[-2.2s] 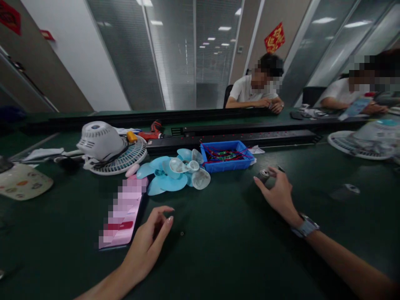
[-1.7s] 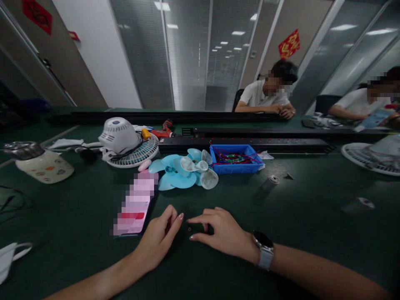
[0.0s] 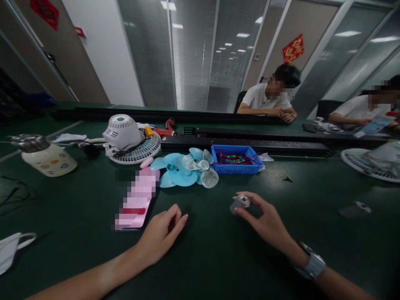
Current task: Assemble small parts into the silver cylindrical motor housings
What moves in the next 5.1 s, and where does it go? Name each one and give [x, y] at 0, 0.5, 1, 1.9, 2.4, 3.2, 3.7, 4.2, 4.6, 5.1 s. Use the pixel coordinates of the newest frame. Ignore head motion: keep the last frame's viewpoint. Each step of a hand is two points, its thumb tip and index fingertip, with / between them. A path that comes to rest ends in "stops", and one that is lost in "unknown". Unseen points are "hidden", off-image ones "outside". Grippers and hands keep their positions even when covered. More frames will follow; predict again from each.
silver cylindrical motor housing: [241, 203] [219, 223] [217, 223] [271, 183] [270, 184] [270, 184] [270, 184] [270, 184] [252, 195] [215, 227]
small dark ring part: [255, 188] [231, 201] [198, 218] [194, 222] [194, 222] [275, 176] [275, 176] [272, 177] hidden hidden
left hand: [186, 218]/[178, 228] [215, 226]/[220, 219] [196, 219]/[197, 218] [175, 211]/[175, 225] [174, 213]/[168, 228] [177, 212]/[169, 227] [177, 213]/[171, 228] [177, 214]/[171, 229] [179, 214]/[174, 230] [212, 230]/[218, 222]
right hand: [239, 208]/[240, 194] [213, 236]/[213, 218] [212, 239]/[212, 219] [265, 184]/[279, 173] [191, 229]/[188, 220] [278, 178]/[276, 176] [278, 176]/[275, 175] [275, 179]/[272, 176] [247, 199]/[246, 188] [208, 242]/[206, 224]

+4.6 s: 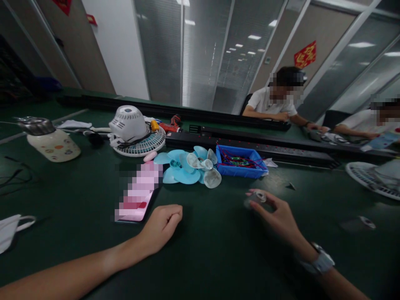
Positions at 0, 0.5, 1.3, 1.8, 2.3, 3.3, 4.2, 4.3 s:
silver cylindrical motor housing: [255, 198] [216, 227] [218, 225] [274, 188] [274, 189] [274, 189] [268, 191] [247, 205]
small dark ring part: hidden hidden [199, 222] [194, 223] [194, 223] [278, 182] hidden hidden
left hand: [180, 211]/[174, 226] [213, 230]/[219, 222] [194, 222]/[200, 219] [185, 203]/[184, 217] [183, 204]/[180, 219] [186, 206]/[181, 222] [187, 207]/[184, 223] [187, 208]/[187, 222]
right hand: [250, 202]/[249, 190] [208, 242]/[207, 223] [212, 237]/[210, 217] [268, 186]/[270, 183] [192, 238]/[189, 220] [282, 182]/[279, 181] [260, 194]/[263, 186] [242, 208]/[241, 196]

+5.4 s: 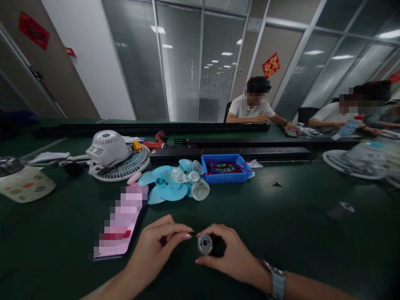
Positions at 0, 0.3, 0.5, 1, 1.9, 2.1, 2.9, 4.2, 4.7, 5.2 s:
silver cylindrical motor housing: [204, 243] [204, 243] [215, 226] [258, 192] [255, 193] [255, 193] [255, 193] [204, 243] [259, 194] [259, 194]
small dark ring part: [193, 234] [188, 239] [184, 240] [184, 240] [254, 182] [261, 185] hidden [190, 232] [186, 241] [186, 241]
left hand: [187, 234]/[192, 233] [183, 241]/[188, 241] [179, 231]/[183, 219] [163, 225]/[166, 236] [164, 227]/[166, 239] [164, 228]/[165, 240] [166, 229]/[167, 241] [187, 231]/[192, 231] [177, 227]/[185, 222] [167, 221]/[169, 230]
right hand: [197, 267]/[198, 240] [196, 268]/[196, 241] [211, 234]/[209, 218] [252, 191]/[257, 185] [256, 185]/[256, 182] [263, 187]/[262, 185] [257, 191]/[257, 183] [197, 264]/[198, 238] [252, 194]/[257, 186] [219, 226]/[216, 208]

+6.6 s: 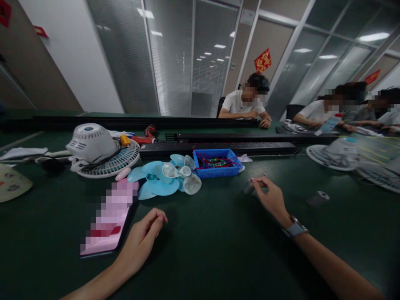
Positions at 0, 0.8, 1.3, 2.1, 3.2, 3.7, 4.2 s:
silver cylindrical motor housing: [249, 186] [199, 233] [198, 232] [249, 182] [245, 184] stops
small dark ring part: hidden hidden [189, 219] [177, 235] [250, 179] stops
left hand: [164, 216]/[166, 224] [190, 235]/[195, 220] [185, 221]/[190, 220] [160, 215]/[166, 220] [162, 220]/[161, 232] stops
right hand: [252, 181]/[252, 181] [193, 252]/[192, 229] [194, 249]/[193, 228] [242, 182]/[246, 178] [251, 180]/[251, 176] stops

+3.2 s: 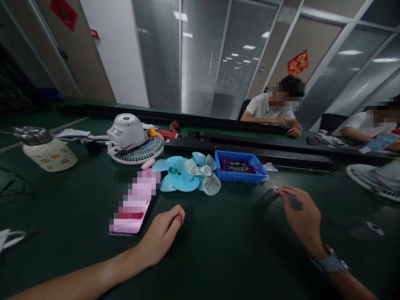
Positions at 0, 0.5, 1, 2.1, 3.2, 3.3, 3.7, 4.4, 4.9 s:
silver cylindrical motor housing: [271, 195] [271, 195] [271, 195] [214, 234] [249, 201] [269, 194] [273, 194] stops
small dark ring part: [279, 190] [276, 187] [275, 187] hidden [196, 230] [196, 230] [196, 230] [197, 232] [279, 190]
left hand: [183, 215]/[180, 227] [183, 216]/[181, 229] [183, 216]/[181, 229] [199, 237]/[205, 221] [193, 224]/[197, 211] [187, 215]/[193, 213] [180, 213]/[179, 224] stops
right hand: [281, 192]/[279, 187] [279, 188]/[277, 186] [278, 189]/[275, 186] [208, 251]/[207, 228] [245, 206]/[245, 195] [262, 196]/[265, 190] [269, 195]/[282, 186] [198, 233]/[195, 231] [284, 193]/[277, 190]

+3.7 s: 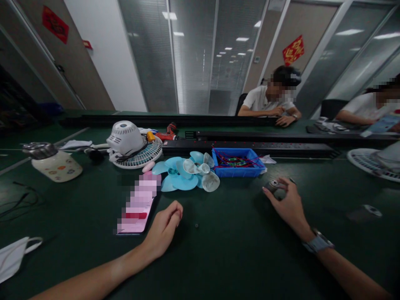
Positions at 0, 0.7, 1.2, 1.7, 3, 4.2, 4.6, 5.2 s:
silver cylindrical motor housing: [271, 187] [271, 189] [271, 189] [271, 189] [225, 220] [238, 203] [277, 189] [275, 192]
small dark ring part: [197, 225] [198, 228] [274, 183] [274, 181] hidden [199, 222] [195, 222] [190, 223]
left hand: [181, 211]/[181, 222] [180, 209]/[178, 220] [181, 210]/[180, 221] [181, 213]/[181, 222] [190, 218]/[194, 218] [197, 227]/[200, 217] [183, 207]/[187, 210] [181, 210]/[183, 217]
right hand: [267, 188]/[279, 178] [199, 229]/[197, 227] [279, 185]/[273, 183] [279, 183]/[274, 179] [219, 231]/[218, 213] [232, 208]/[233, 196] [271, 190]/[279, 180] [190, 230]/[188, 222]

